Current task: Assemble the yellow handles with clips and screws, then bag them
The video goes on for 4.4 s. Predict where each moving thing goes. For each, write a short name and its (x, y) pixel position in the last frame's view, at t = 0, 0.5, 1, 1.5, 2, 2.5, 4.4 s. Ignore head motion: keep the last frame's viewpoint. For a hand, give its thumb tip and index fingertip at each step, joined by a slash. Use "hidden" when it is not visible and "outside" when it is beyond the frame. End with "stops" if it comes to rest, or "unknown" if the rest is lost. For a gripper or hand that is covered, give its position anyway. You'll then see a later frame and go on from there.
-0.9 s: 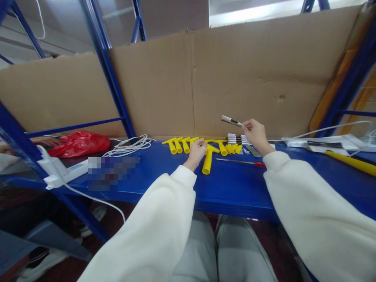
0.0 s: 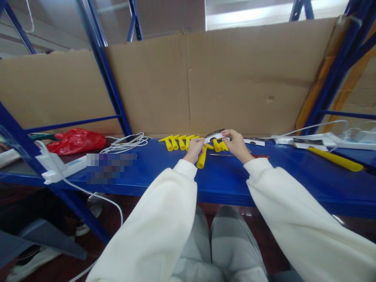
black and white card sleeve: (216, 136) (214, 135) (216, 135) (214, 130) (215, 131) (218, 130) (207, 141)
yellow T-shaped scraper handle: (203, 157) (203, 157) (203, 157) (203, 157) (203, 157) (203, 155) (208, 146)
left hand: (205, 139)/(204, 140) (203, 138)/(201, 139) (206, 131)/(205, 136) (207, 136)/(204, 137) (207, 139)/(204, 141) (201, 147)/(199, 146) (201, 132)/(202, 135)

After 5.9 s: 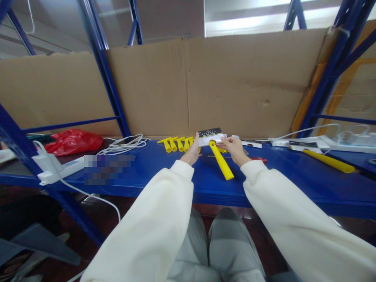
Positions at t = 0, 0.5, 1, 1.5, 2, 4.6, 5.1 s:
black and white card sleeve: (210, 137) (210, 139) (212, 145) (207, 147) (202, 147) hidden hidden
yellow T-shaped scraper handle: (221, 160) (219, 163) (227, 166) (225, 164) (223, 165) hidden hidden
right hand: (217, 136)/(222, 141) (218, 138)/(225, 143) (220, 139)/(226, 143) (211, 147)/(217, 146) (210, 158)/(206, 151) unknown

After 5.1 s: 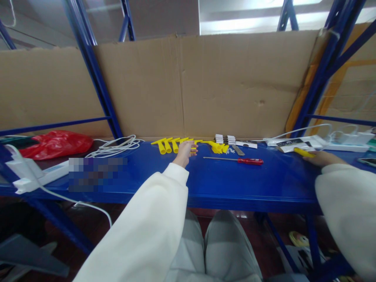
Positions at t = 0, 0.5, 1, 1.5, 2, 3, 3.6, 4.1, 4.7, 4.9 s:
yellow T-shaped scraper handle: (214, 146) (214, 146) (214, 146) (214, 144) (214, 137) (192, 149) (198, 148) (195, 156) stops
flat metal blade: (238, 150) (238, 150) (238, 150) (238, 150) (238, 150) (238, 150) (238, 150) (238, 150) (238, 150) (230, 138)
left hand: (194, 143)/(194, 141) (192, 143)/(192, 141) (189, 143)/(188, 141) (189, 143)/(188, 141) (189, 142)/(189, 140) (195, 143)/(191, 138) (197, 150)/(202, 143) (202, 156)/(205, 151) stops

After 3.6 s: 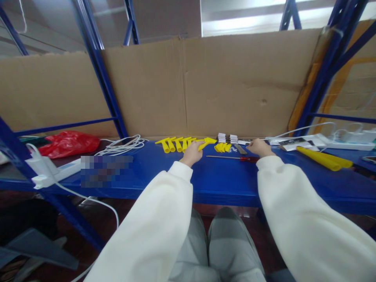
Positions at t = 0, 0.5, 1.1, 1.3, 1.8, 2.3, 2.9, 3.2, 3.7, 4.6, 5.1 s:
yellow T-shaped scraper handle: (201, 146) (198, 154) (198, 155) (199, 154) (200, 154) (200, 153) (200, 152) (199, 154) (201, 157) stops
flat metal blade: (240, 149) (240, 149) (240, 148) (233, 137) (215, 146) (218, 146) (219, 147) (219, 150) (223, 154) (218, 152) (216, 151)
left hand: (200, 149)/(205, 142) (205, 154)/(208, 150) (206, 156)/(209, 151) (206, 156)/(210, 150) (207, 154)/(211, 149) (207, 153)/(211, 149) (207, 152)/(212, 148) (207, 153)/(217, 148) (213, 155)/(221, 152) (209, 155)/(216, 150) (209, 155)/(214, 151)
right hand: (246, 147)/(247, 148) (241, 151)/(244, 150) (238, 144)/(243, 145) (236, 138)/(234, 142) (221, 149)/(223, 153) (221, 152)/(222, 155) (217, 154)/(221, 154) (215, 155)/(222, 156) (218, 147)/(221, 150) (232, 148)/(228, 145) (227, 149)/(225, 147)

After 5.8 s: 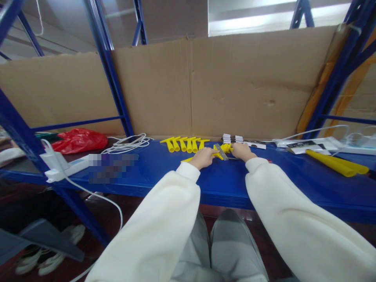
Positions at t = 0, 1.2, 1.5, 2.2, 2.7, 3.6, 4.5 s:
small yellow plastic clip: (230, 146) (231, 147) (231, 147) (231, 146) (231, 146) (236, 136) (228, 145)
right hand: (233, 149)/(231, 149) (233, 150)/(234, 148) (232, 149)/(234, 147) (230, 148)/(232, 146) (230, 149)/(231, 147) (241, 134)/(240, 135) (226, 143)/(225, 144)

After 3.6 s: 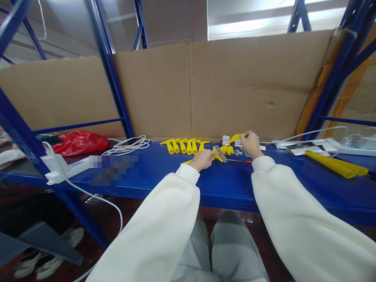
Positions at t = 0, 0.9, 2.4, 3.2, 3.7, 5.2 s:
small yellow plastic clip: (236, 138) (227, 146) (222, 151) stops
right hand: (241, 136)/(240, 136) (226, 145)/(224, 145) (222, 146)/(223, 144) (227, 142)/(225, 139) (245, 151)/(238, 150) (241, 154)/(239, 156)

